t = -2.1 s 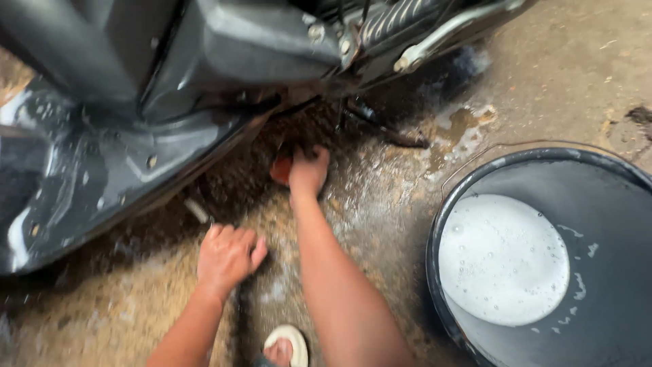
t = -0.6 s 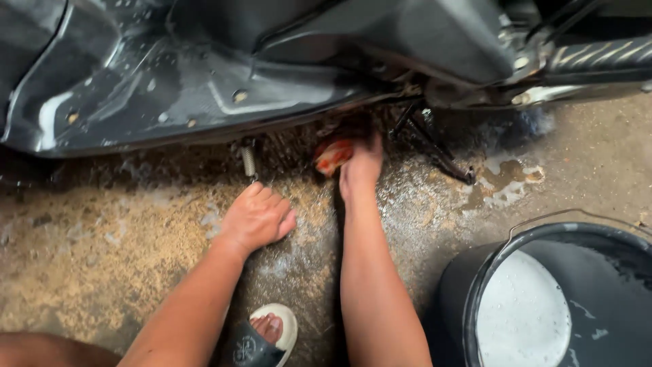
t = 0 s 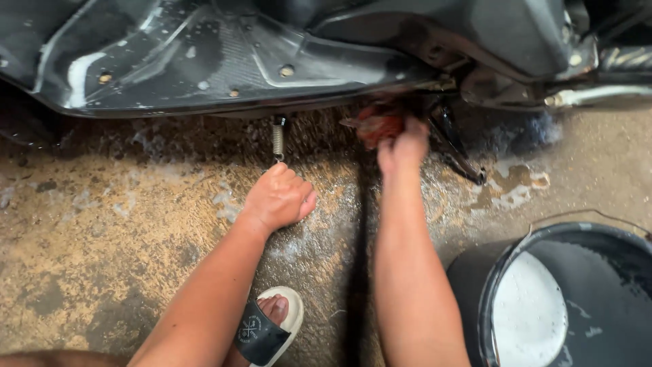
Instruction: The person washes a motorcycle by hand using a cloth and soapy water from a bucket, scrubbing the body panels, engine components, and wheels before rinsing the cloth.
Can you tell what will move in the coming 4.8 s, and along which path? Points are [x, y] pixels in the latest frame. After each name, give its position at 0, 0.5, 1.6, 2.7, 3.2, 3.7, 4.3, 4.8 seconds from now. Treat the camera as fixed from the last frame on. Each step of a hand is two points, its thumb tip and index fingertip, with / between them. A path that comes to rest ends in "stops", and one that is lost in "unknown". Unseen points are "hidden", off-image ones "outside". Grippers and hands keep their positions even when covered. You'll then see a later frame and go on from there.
red patterned wash cloth: [379, 125] [377, 138] [411, 122] [397, 117] [379, 109] [447, 163] outside [482, 319]
motorcycle side stand with spring: [278, 151] [288, 154] [285, 156] [275, 150] [271, 150] [312, 141] [366, 108] [323, 50]
left hand: [313, 192]/[297, 198] [311, 189]/[297, 197] [308, 189]/[294, 195] [306, 184]/[293, 191] [302, 184]/[288, 189] [374, 175]/[363, 186] [522, 159]/[491, 161] [533, 257]/[542, 201]
right hand: [410, 115]/[411, 103] [425, 108]/[417, 100] [457, 100]/[460, 88] [418, 104]/[420, 102] [407, 99]/[409, 85] [471, 162]/[481, 160] outside [485, 336]/[483, 302]

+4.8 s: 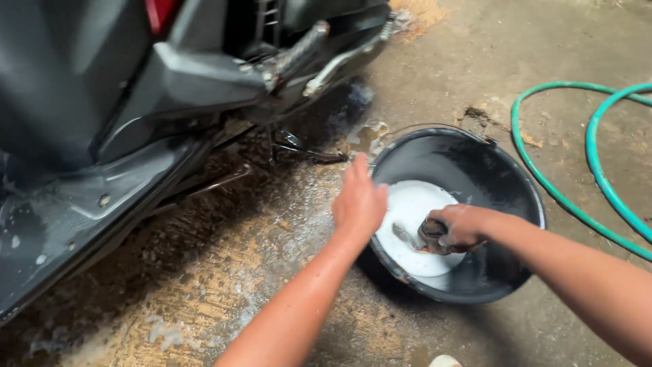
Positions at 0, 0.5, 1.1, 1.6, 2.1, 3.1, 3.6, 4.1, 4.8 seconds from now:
red patterned wash cloth: [433, 236] [450, 188] [494, 136] [481, 170] [498, 125] outside outside outside outside
black plastic bucket: [453, 214] [473, 181] [525, 136] [497, 135] [478, 121] [547, 3] outside outside outside
left hand: [384, 182]/[359, 152] [402, 142]/[386, 132] [474, 84]/[469, 66] [455, 70]/[448, 64] [450, 73]/[438, 59] outside outside outside outside
right hand: [442, 244]/[425, 225] [445, 189]/[435, 184] [472, 145]/[471, 146] [486, 159]/[482, 159] [511, 117]/[508, 110] outside outside outside outside

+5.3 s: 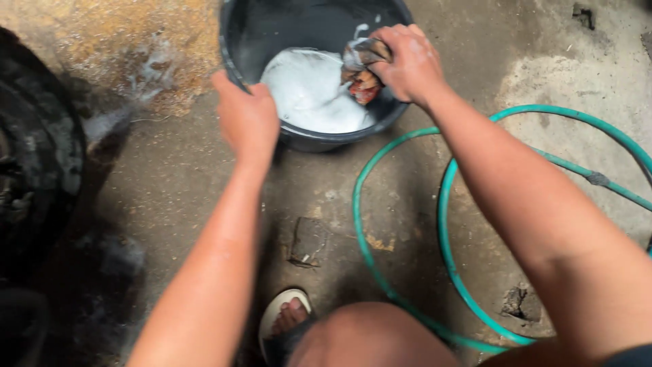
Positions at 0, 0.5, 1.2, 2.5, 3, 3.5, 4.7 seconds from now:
red patterned wash cloth: [364, 69] [366, 79] [354, 89] [338, 127] [312, 55] hidden outside
black plastic bucket: [318, 61] [299, 61] [358, 90] [340, 113] stops
black motorcycle rear wheel: [25, 163] [25, 163] [25, 163] [25, 163] outside outside outside
left hand: [254, 85]/[225, 74] [264, 79]/[232, 65] [290, 69]/[268, 54] [265, 128]/[233, 122] outside outside outside
right hand: [373, 63]/[374, 43] [376, 74]/[378, 55] [365, 82]/[354, 59] [332, 137]/[315, 131] [292, 16]/[281, 22] unknown

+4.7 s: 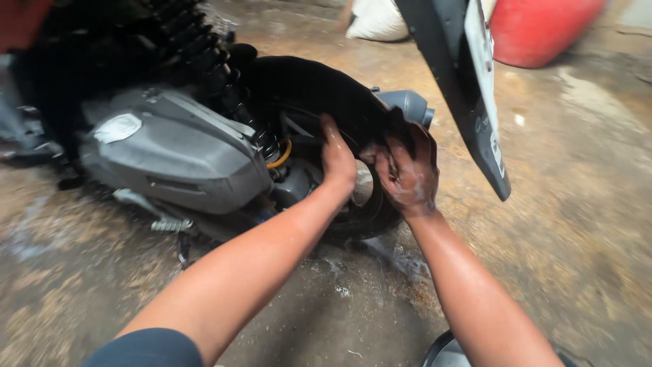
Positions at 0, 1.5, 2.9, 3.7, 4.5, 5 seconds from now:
red patterned wash cloth: [387, 153] [348, 128] [308, 95] [351, 143] [389, 192] [380, 172]
left hand: [324, 120]/[341, 127] [335, 143]/[339, 133] [316, 135]/[307, 124] [326, 150]/[325, 140] [320, 131]/[345, 146] [323, 141]/[315, 132]
right hand: [377, 150]/[385, 129] [342, 132]/[343, 105] [299, 105]/[310, 83] [342, 146]/[346, 126] [375, 191]/[386, 172] [377, 171]/[382, 154]

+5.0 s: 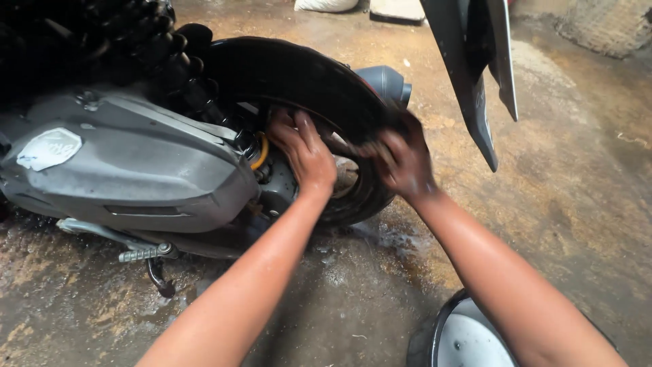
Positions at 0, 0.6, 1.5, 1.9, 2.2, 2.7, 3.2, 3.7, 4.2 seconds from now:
red patterned wash cloth: [377, 149] [371, 161] [379, 173] [365, 157] [370, 176] [371, 179] [378, 173] [333, 141] [313, 119]
left hand: [307, 122]/[292, 113] [262, 102]/[282, 89] [276, 106]/[265, 103] [291, 112]/[281, 110] [281, 107]/[275, 101] [285, 117]/[287, 105] [280, 116]/[261, 110] [292, 113]/[272, 106] [323, 127]/[295, 107]
right hand: [371, 148]/[378, 129] [368, 166]/[364, 143] [371, 172]/[377, 152] [347, 155]/[356, 142] [358, 173]/[360, 158] [356, 178]/[358, 165] [358, 174]/[364, 164] [330, 139]/[332, 119] [317, 121]/[316, 90]

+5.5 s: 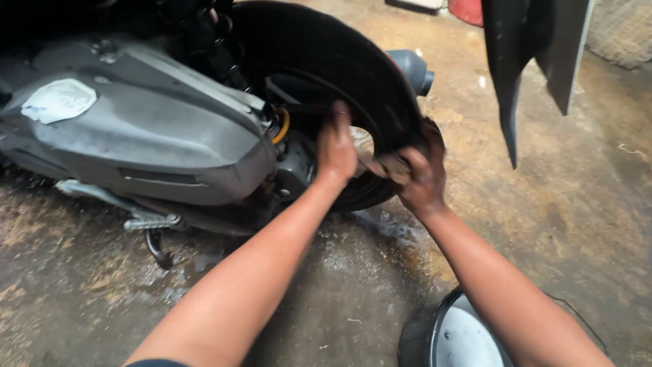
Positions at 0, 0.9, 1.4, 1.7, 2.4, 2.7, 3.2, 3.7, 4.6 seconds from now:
red patterned wash cloth: [393, 166] [347, 101] [364, 102] [393, 161] [392, 146] [344, 116] [418, 188] [402, 218] [400, 227]
black motorcycle rear wheel: [321, 110] [324, 116] [323, 111] [321, 112] [320, 111] [315, 114] [338, 121] stops
left hand: [334, 108]/[345, 115] [316, 83]/[300, 78] [326, 92]/[329, 81] [315, 92]/[334, 89] [311, 98]/[305, 84] [323, 103]/[300, 78] [399, 181]/[398, 186] [389, 192]/[387, 207] [406, 193]/[392, 213]
right hand: [380, 160]/[402, 144] [353, 97]/[364, 71] [355, 101]/[374, 77] [379, 152]/[395, 139] [380, 136]/[405, 119] [353, 103]/[358, 79] [412, 188]/[436, 167] [431, 235]/[413, 216] [438, 214]/[418, 206]

